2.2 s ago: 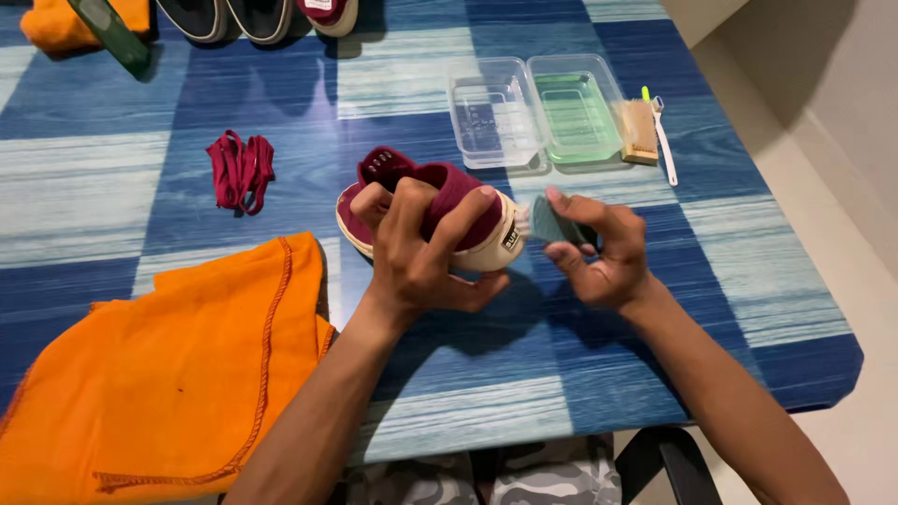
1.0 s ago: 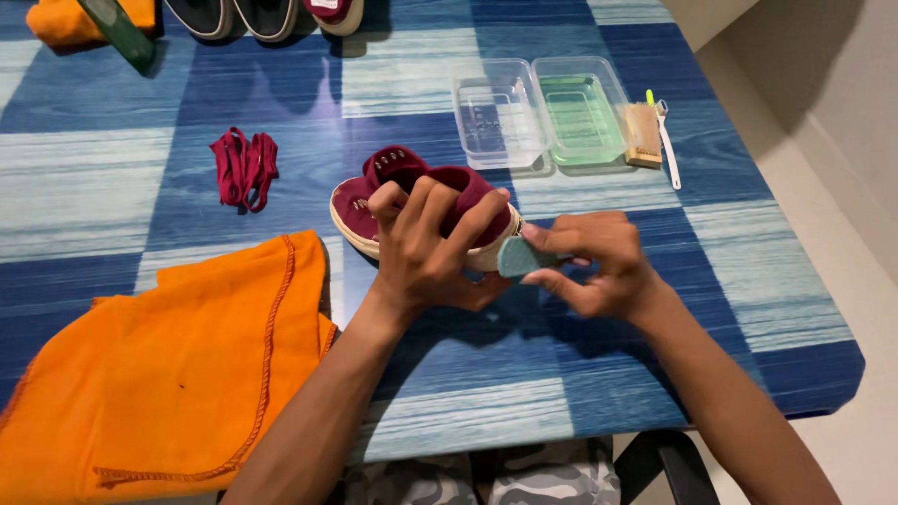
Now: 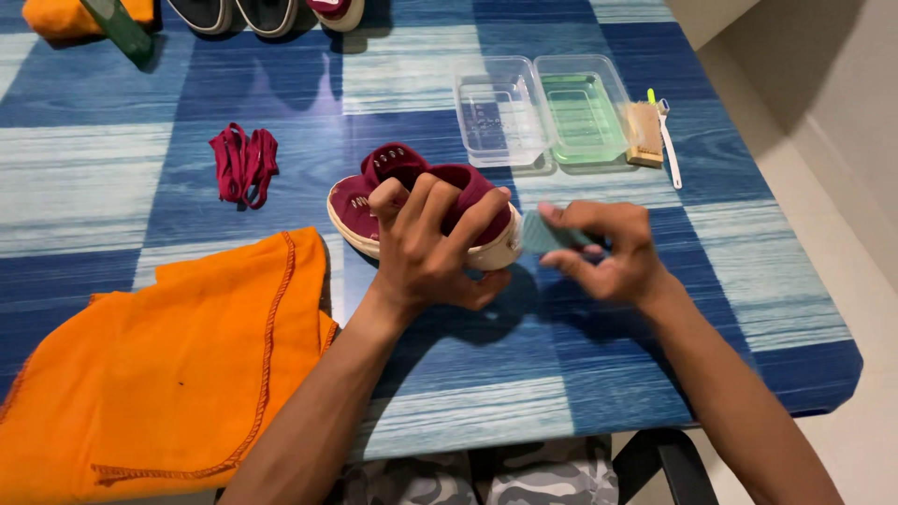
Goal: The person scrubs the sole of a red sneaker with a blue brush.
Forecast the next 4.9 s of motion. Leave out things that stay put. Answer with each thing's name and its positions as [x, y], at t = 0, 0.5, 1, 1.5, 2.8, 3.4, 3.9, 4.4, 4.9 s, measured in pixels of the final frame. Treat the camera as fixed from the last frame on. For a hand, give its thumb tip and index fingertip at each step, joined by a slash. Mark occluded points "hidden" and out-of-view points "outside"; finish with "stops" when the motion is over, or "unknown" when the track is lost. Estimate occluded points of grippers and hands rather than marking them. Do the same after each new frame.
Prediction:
blue scrub brush: [553, 234] [554, 237] [562, 221] [538, 258] [562, 222] [552, 244] [550, 214] [548, 219] [558, 225]
left hand: [500, 256]/[512, 193] [501, 254]/[510, 194] [493, 258]/[510, 196] [503, 261]/[510, 201] [492, 263]/[509, 198] [494, 263]/[512, 200] [493, 267]/[510, 206] [497, 272]/[519, 210] [502, 279]/[517, 213]
right hand: [542, 253]/[538, 221] [538, 256]/[539, 220] [549, 242]/[548, 201] [527, 281]/[527, 240] [548, 240]/[547, 205] [532, 261]/[537, 230] [538, 233]/[536, 205] [545, 231]/[533, 203] [556, 239]/[548, 213]

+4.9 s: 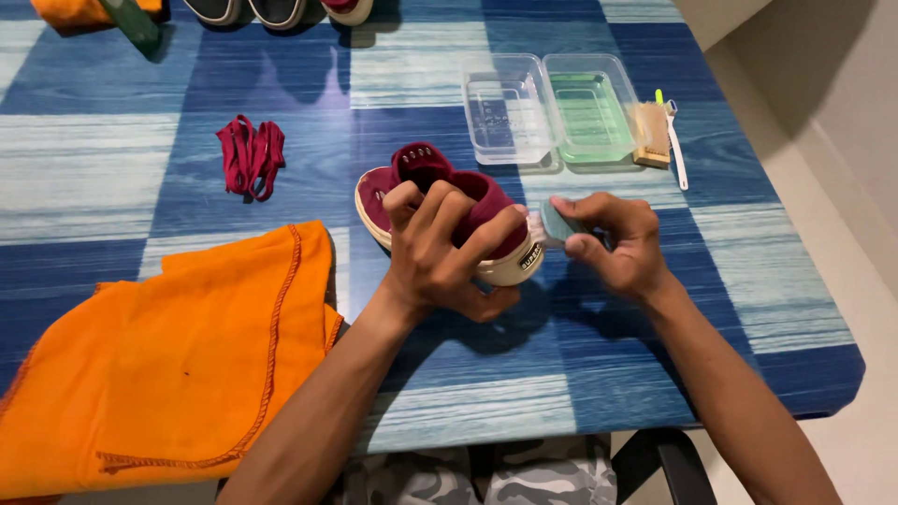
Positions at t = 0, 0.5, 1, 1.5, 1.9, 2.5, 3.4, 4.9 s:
red sneaker with cream sole: [448, 213] [447, 207] [443, 205] [478, 227] [496, 248] [509, 203] [584, 205] [577, 200]
blue scrub brush: [564, 224] [554, 218] [552, 252] [567, 221] [574, 241] [579, 224] [538, 249] [563, 220]
left hand: [508, 277]/[526, 211] [511, 265]/[514, 201] [508, 261]/[505, 194] [522, 323]/[499, 218] [480, 363]/[468, 230] [512, 276]/[454, 170] [525, 296]/[534, 196] [532, 279]/[536, 183]
right hand: [562, 238]/[554, 212] [555, 231]/[550, 214] [543, 271]/[548, 236] [572, 224]/[554, 190] [567, 270]/[543, 203] [575, 249]/[557, 183] [505, 268]/[499, 245] [546, 234]/[547, 215]

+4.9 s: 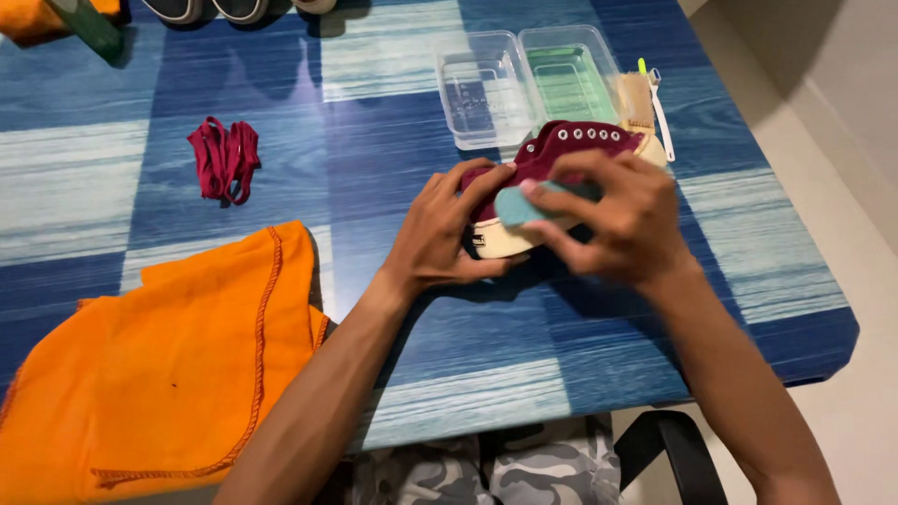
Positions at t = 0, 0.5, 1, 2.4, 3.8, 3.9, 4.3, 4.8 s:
blue scrub brush: [544, 202] [551, 199] [543, 197] [548, 189] [537, 199] [517, 218] [524, 209] [508, 225]
left hand: [518, 264]/[515, 166] [525, 263]/[514, 159] [523, 250]/[504, 149] [519, 252]/[495, 152] [512, 255]/[481, 163] stops
right hand: [528, 217]/[528, 198] [537, 215]/[536, 192] [532, 212]/[530, 188] [535, 205]/[535, 184] [515, 212]/[527, 194] [496, 231]/[505, 212] [502, 226]/[513, 207] [490, 233]/[497, 217]

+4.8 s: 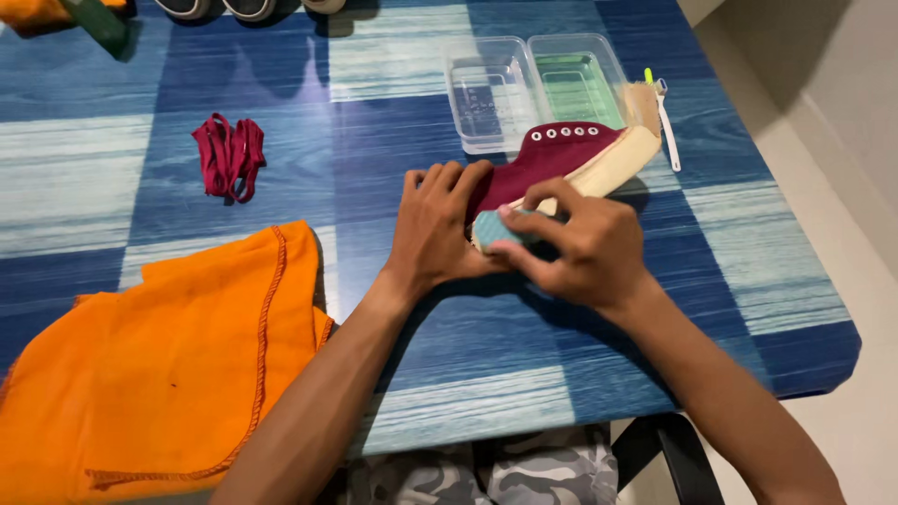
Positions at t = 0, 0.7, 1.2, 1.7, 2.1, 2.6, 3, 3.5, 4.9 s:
blue scrub brush: [516, 229] [552, 201] [550, 201] [544, 205] [553, 200] [549, 206] [554, 200] [537, 233] [540, 221]
right hand: [499, 237]/[506, 221] [534, 209]/[545, 195] [529, 211]/[541, 196] [523, 219]/[536, 201] [536, 208]/[543, 193] [528, 219]/[541, 203] [534, 214]/[547, 197] [516, 247]/[528, 229] [520, 237]/[535, 219]

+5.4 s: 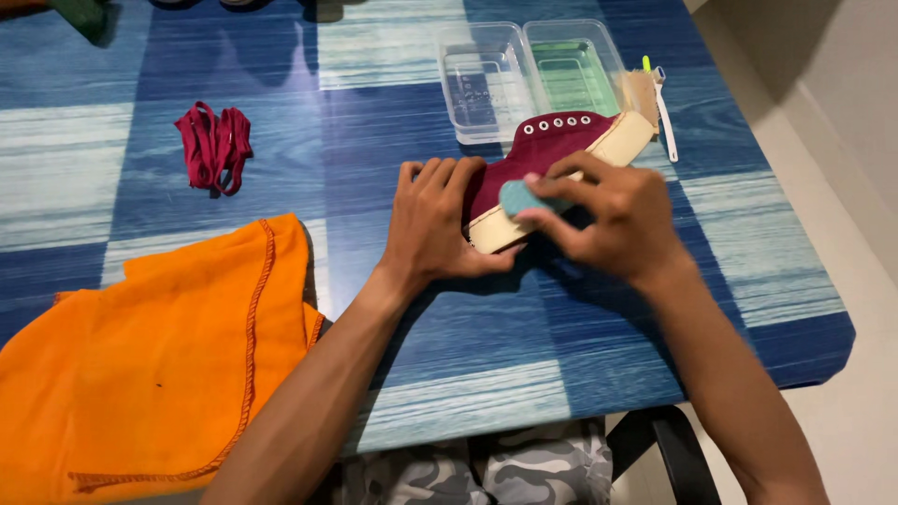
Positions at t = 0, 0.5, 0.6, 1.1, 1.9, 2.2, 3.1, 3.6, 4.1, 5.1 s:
blue scrub brush: [542, 196] [554, 189] [551, 189] [536, 204] [561, 181] [548, 192] [559, 188] [562, 187] [537, 223] [545, 214]
right hand: [522, 214]/[535, 197] [533, 202]/[546, 186] [529, 205]/[541, 189] [513, 220]/[526, 202] [536, 197]/[551, 182] [527, 209]/[539, 191] [539, 202]/[554, 185] [541, 202]/[553, 186] [512, 238]/[525, 218] [523, 231]/[537, 210]

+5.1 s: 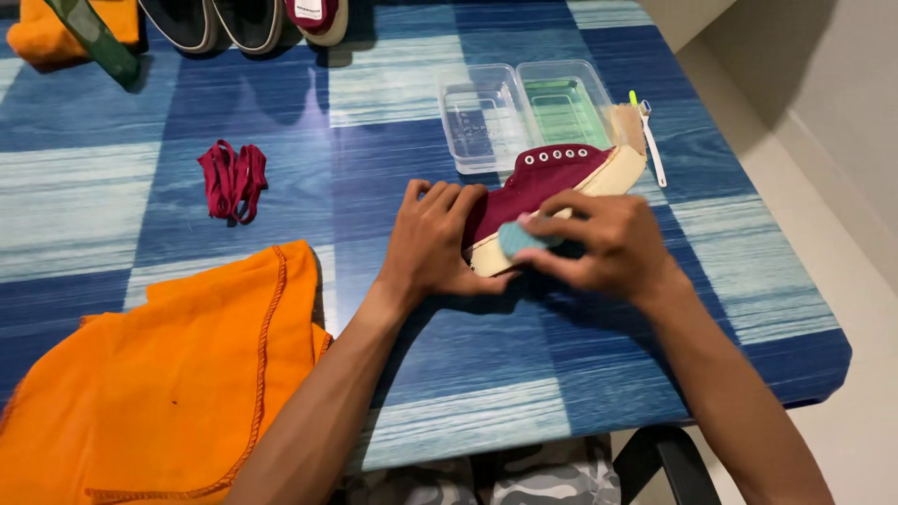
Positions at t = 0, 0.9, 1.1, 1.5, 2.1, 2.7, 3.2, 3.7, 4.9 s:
blue scrub brush: [539, 237] [557, 216] [529, 250] [530, 248] [557, 220] [539, 240] [531, 254] [535, 223] [541, 221]
right hand: [519, 253]/[531, 234] [536, 228]/[550, 213] [508, 261]/[519, 242] [507, 264]/[520, 243] [538, 236]/[552, 220] [520, 258]/[531, 239] [508, 271]/[524, 251] [514, 240]/[528, 221] [520, 233]/[533, 218]

